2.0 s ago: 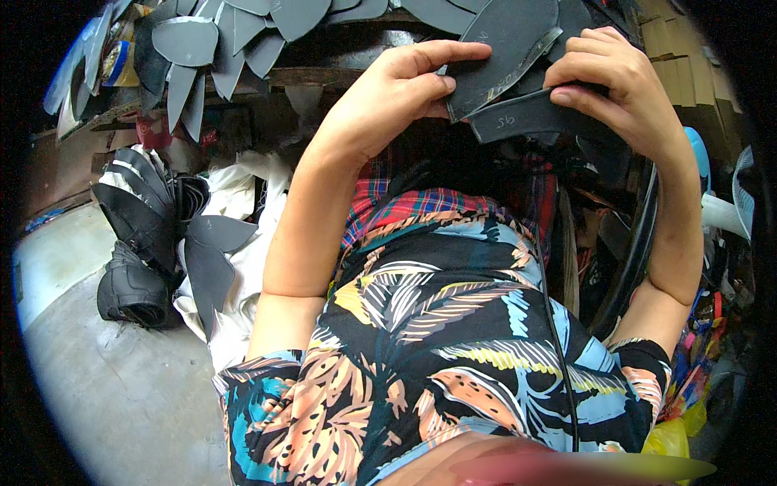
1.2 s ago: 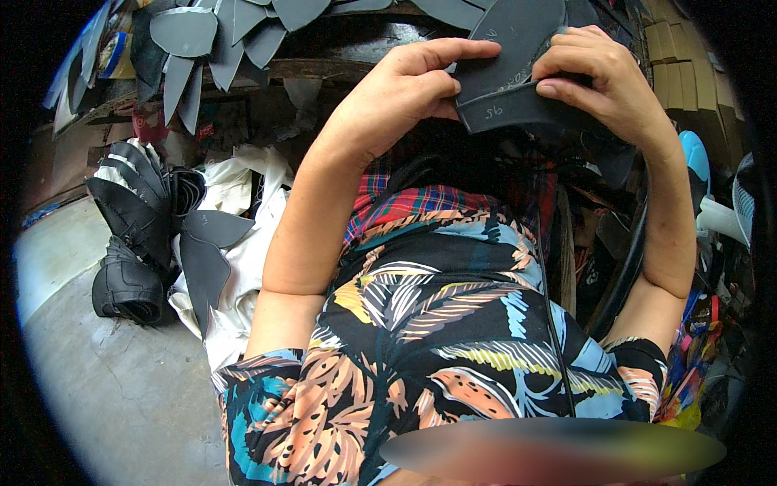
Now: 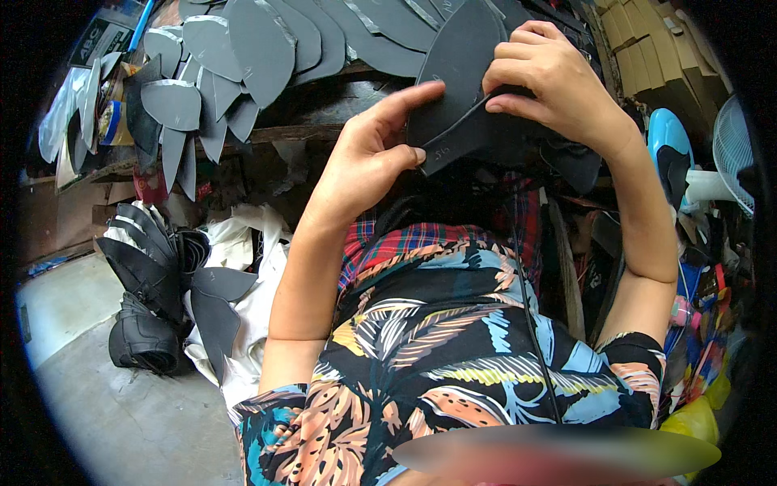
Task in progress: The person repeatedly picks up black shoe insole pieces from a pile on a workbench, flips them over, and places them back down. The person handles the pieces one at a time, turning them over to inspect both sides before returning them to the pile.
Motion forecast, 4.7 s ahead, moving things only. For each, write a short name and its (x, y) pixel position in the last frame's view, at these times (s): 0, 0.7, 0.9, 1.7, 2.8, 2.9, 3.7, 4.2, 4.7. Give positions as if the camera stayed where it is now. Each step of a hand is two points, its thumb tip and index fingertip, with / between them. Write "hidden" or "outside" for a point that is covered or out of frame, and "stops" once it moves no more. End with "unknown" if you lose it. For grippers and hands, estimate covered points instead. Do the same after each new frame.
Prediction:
black two-panel shoe piece: (469, 100) (461, 95) (458, 95) (486, 73) (510, 106) (508, 105) (525, 137) (473, 26) (477, 27)
left hand: (421, 156)/(433, 78) (448, 141)/(441, 99) (448, 137)/(444, 108) (447, 135)/(444, 112) (451, 164)/(452, 131) (448, 160)/(448, 127) (430, 151)/(444, 103) (425, 52)/(415, 16) (425, 49)/(416, 18)
right hand: (493, 106)/(499, 84) (479, 106)/(490, 88) (471, 109)/(481, 89) (534, 70)/(531, 12) (556, 79)/(547, 57) (555, 74)/(544, 57) (551, 137)/(543, 118) (512, 34)/(499, 29) (554, 19)/outside

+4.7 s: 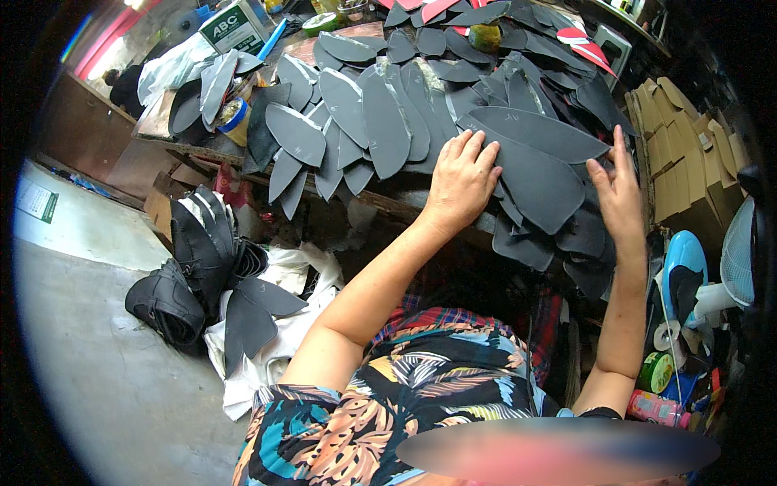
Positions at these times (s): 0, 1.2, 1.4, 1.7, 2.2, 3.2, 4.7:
left hand: (497, 170)/(496, 143) (484, 169)/(485, 143) (483, 169)/(484, 144) (476, 168)/(479, 142) (472, 163)/(475, 139) (493, 179)/(482, 143) (511, 182)/(496, 144)
right hand: (592, 158)/(618, 129) outside/(646, 454) outside/(637, 472) outside (654, 165)/(658, 106) (516, 169)/(533, 135) (604, 321)/(612, 230)

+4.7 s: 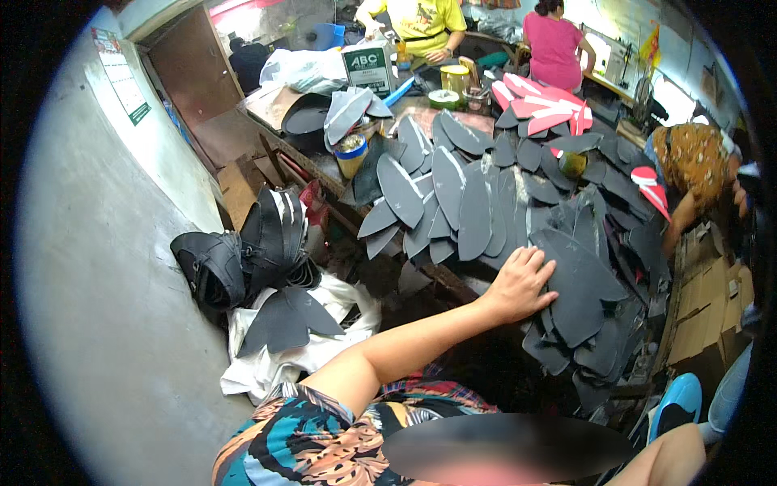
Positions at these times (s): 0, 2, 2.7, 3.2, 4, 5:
black two-panel shoe piece: (575, 282) (575, 282) (584, 286) (575, 307) (551, 333) (547, 358)
left hand: (554, 295)/(554, 260) (552, 293)/(552, 259) (550, 293)/(552, 261) (534, 285)/(541, 274) (526, 323)/(532, 310) (504, 376)/(532, 346)

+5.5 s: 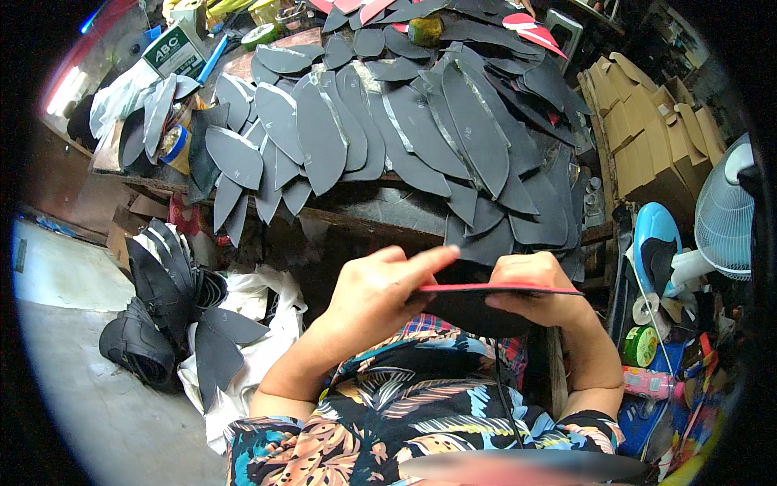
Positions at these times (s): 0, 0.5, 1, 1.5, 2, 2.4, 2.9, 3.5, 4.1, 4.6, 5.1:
black two-panel shoe piece: (483, 301) (450, 279) (452, 302) (453, 290) (499, 166) (499, 167) (497, 169) (494, 167) (480, 176) (479, 170) (488, 157)
left hand: (424, 301)/(452, 247) (425, 251)/(423, 235) (362, 210)/(391, 220) (358, 209)/(387, 201) (463, 193)/(459, 149) (461, 193)/(450, 156) (458, 192)/(449, 154) (457, 191)/(438, 139) (440, 121)/(441, 119) (414, 117)/(418, 103) (432, 133)/(411, 98)
right hand: (489, 303)/(497, 289) (474, 304)/(465, 272) (478, 331)/(469, 309) (488, 322)/(485, 292) (517, 176)/(526, 163) (530, 172)/(524, 167) (525, 181)/(522, 172) (520, 183)/(522, 168) (509, 193)/(514, 171) (518, 187)/(516, 167) (524, 178)/(520, 164)

